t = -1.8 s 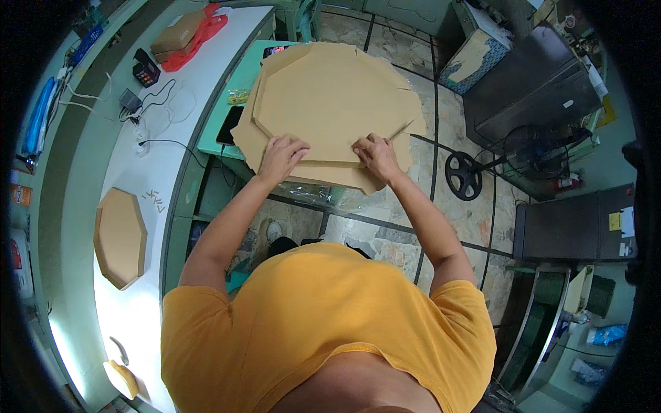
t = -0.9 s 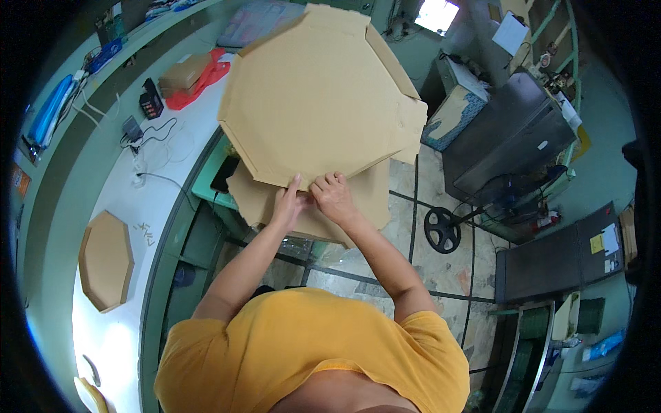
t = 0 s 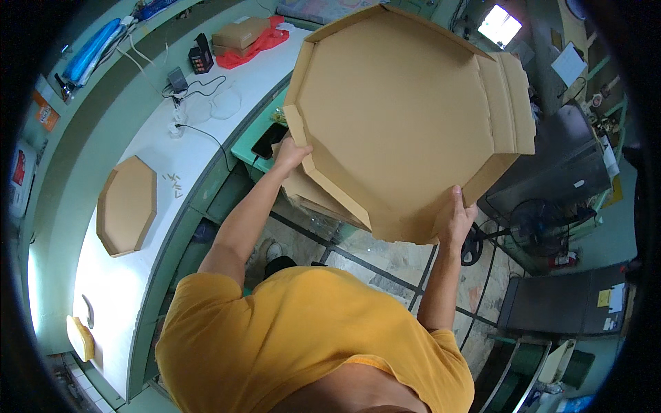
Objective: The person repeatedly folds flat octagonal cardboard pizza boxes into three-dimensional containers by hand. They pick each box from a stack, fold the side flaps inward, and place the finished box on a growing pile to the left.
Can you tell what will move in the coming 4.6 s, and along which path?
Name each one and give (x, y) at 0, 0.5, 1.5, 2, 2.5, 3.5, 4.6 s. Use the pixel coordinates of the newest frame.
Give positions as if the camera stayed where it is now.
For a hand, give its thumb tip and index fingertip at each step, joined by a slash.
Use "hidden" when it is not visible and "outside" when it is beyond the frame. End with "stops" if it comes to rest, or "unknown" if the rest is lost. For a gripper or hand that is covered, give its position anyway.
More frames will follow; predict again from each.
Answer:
octagonal cardboard pizza box: (395, 119) (340, 105) (218, 114) (221, 101) (229, 116) (366, 154) (363, 143)
left hand: (309, 151)/(308, 142) (248, 131)/(261, 132) (162, 157)/(168, 157) (168, 144)/(167, 142) (159, 139)/(168, 136) (311, 182)/(319, 171) (324, 184)/(325, 172)
right hand: (457, 188)/(458, 180) (407, 156)/(407, 152) (270, 131)/(277, 128) (268, 127)/(276, 124) (286, 130)/(294, 134) (398, 220)/(400, 205) (375, 199)/(384, 194)

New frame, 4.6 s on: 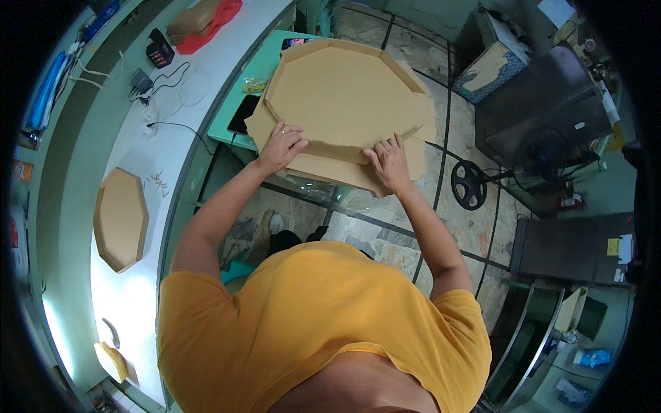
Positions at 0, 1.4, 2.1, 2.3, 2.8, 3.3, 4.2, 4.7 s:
octagonal cardboard pizza box: (341, 99) (332, 33) (378, 76) (364, 82) (278, 73) (220, 70) (238, 96) (343, 106)
left hand: (306, 150)/(305, 136) (285, 113)/(283, 105) (288, 117)/(285, 111) (264, 110)/(273, 108) (162, 167)/(165, 167) (164, 120)/(166, 115) (161, 149)/(164, 147) (239, 104)/(241, 99)
right hand: (364, 156)/(373, 149) (413, 118)/(459, 95) (455, 138)/(456, 130) (443, 133)/(443, 129) (364, 103)/(363, 99) (297, 87)/(303, 82) (304, 106)/(303, 106) (406, 142)/(427, 135)

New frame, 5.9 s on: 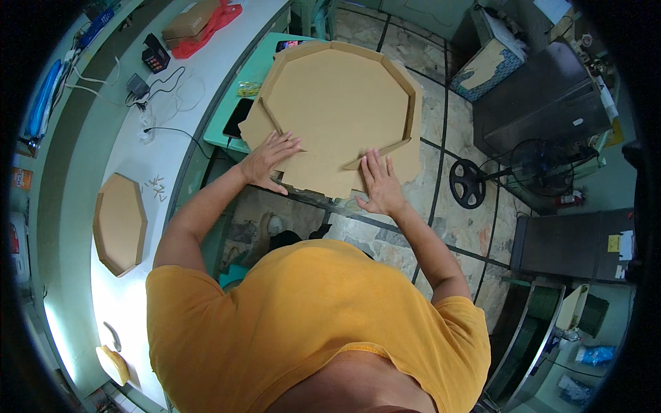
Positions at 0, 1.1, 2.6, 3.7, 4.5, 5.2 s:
octagonal cardboard pizza box: (339, 108) (338, 100) (252, 79) (181, 103) (187, 120) (119, 221)
left hand: (285, 194)/(299, 146) (303, 156)/(300, 148) (181, 141)/(192, 136) (145, 155)/(144, 155) (134, 165)/(147, 160) (130, 264)/(135, 266)
right hand: (355, 198)/(367, 158) (347, 167)/(349, 162) (330, 93)/(328, 89) (213, 105)/(218, 101) (233, 110)/(233, 108) (185, 119)/(187, 120)

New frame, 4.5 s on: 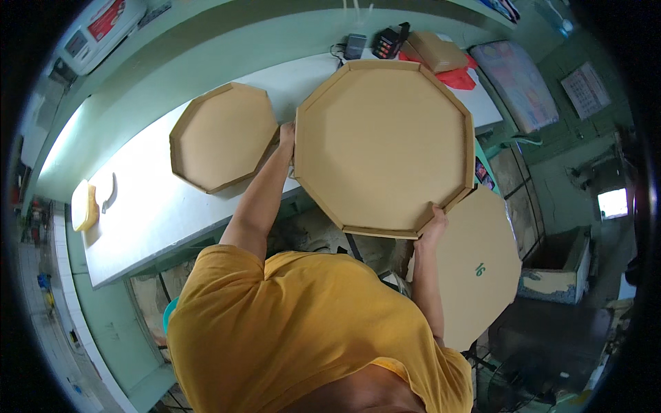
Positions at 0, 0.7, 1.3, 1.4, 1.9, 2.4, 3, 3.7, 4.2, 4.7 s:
octagonal cardboard pizza box: (384, 147) (221, 123) (218, 127) (217, 129) stops
octagonal cardboard pizza box marked 16: (475, 269) (475, 269) (475, 269) (475, 269) (465, 259) (465, 258) (526, 255) (519, 282) (567, 247) (532, 300)
left hand: (299, 113)/(312, 122) (196, 171)/(197, 175) (202, 164)/(206, 175) (202, 161)/(205, 169) (404, 179)/(410, 177) (439, 191)/(436, 190) (488, 164)/(492, 156) (495, 208)/(499, 201) (563, 191)/(560, 153) (510, 187)/(508, 165)
right hand: (434, 204)/(432, 200) (407, 172)/(398, 163) (460, 228)/(446, 220) (465, 236)/(453, 228) (481, 313)/(492, 321) (478, 308)/(482, 312) (516, 322)/(526, 321) (519, 339)/(526, 333) (538, 362)/(554, 384) (537, 354)/(539, 342)

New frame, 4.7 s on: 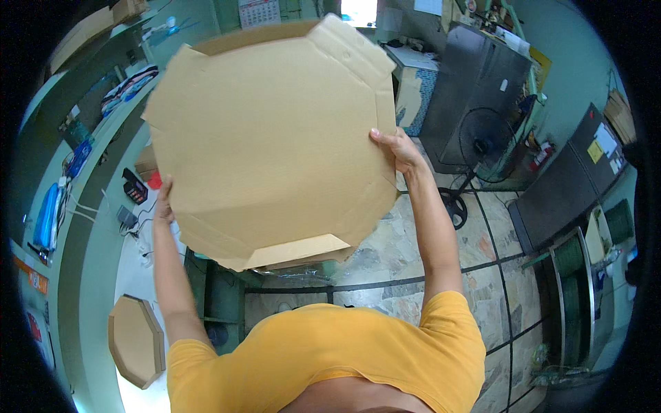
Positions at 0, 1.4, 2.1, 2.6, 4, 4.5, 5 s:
octagonal cardboard pizza box marked 16: (277, 150) (299, 199) (298, 202) (295, 201) (295, 202) (295, 190) (297, 185)
left hand: (171, 172)/(175, 162) (258, 228)/(239, 220) (248, 238)/(228, 224) (271, 255)/(275, 239) (282, 244)/(283, 238) (283, 233)/(280, 227) (292, 241)/(286, 234)
right hand: (372, 131)/(366, 127) (482, 401)/(451, 392) (495, 386)/(447, 406) (516, 294)/(490, 309) (335, 257)/(333, 223) (323, 218)/(331, 216) (326, 237)/(327, 228)

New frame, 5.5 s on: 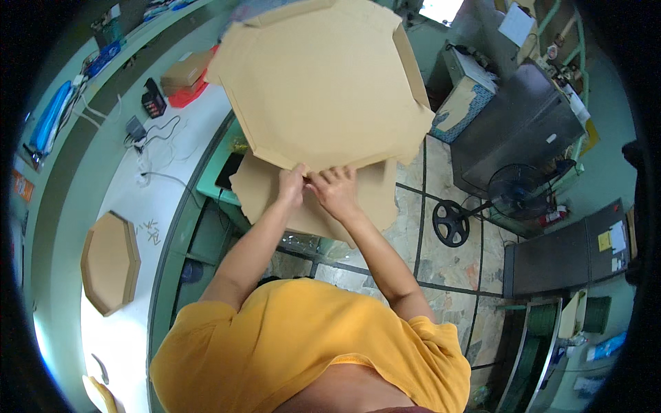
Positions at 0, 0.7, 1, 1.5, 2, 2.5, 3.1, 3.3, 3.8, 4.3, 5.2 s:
octagonal cardboard pizza box marked 16: (320, 88) (352, 129) (317, 147) (232, 154) (197, 144) (197, 161) (330, 158) (318, 162) (321, 165) (321, 162) (324, 135)
left hand: (303, 162)/(304, 162) (273, 168)/(271, 164) (243, 174)/(248, 174) (156, 216)/(157, 220) (153, 187)/(153, 185) (143, 197)/(148, 192) (203, 170)/(202, 164) (272, 193)/(280, 178) (282, 205)/(283, 201) (282, 215)/(286, 202) (297, 193)/(292, 186)
right hand: (321, 183)/(325, 168) (420, 169)/(418, 165) (386, 174)/(386, 173) (290, 167)/(291, 168) (247, 160)/(251, 157) (247, 165)/(247, 165) (370, 192)/(376, 187) (377, 202)/(389, 187) (347, 203)/(346, 199) (336, 234)/(348, 198) (339, 204)/(338, 195)

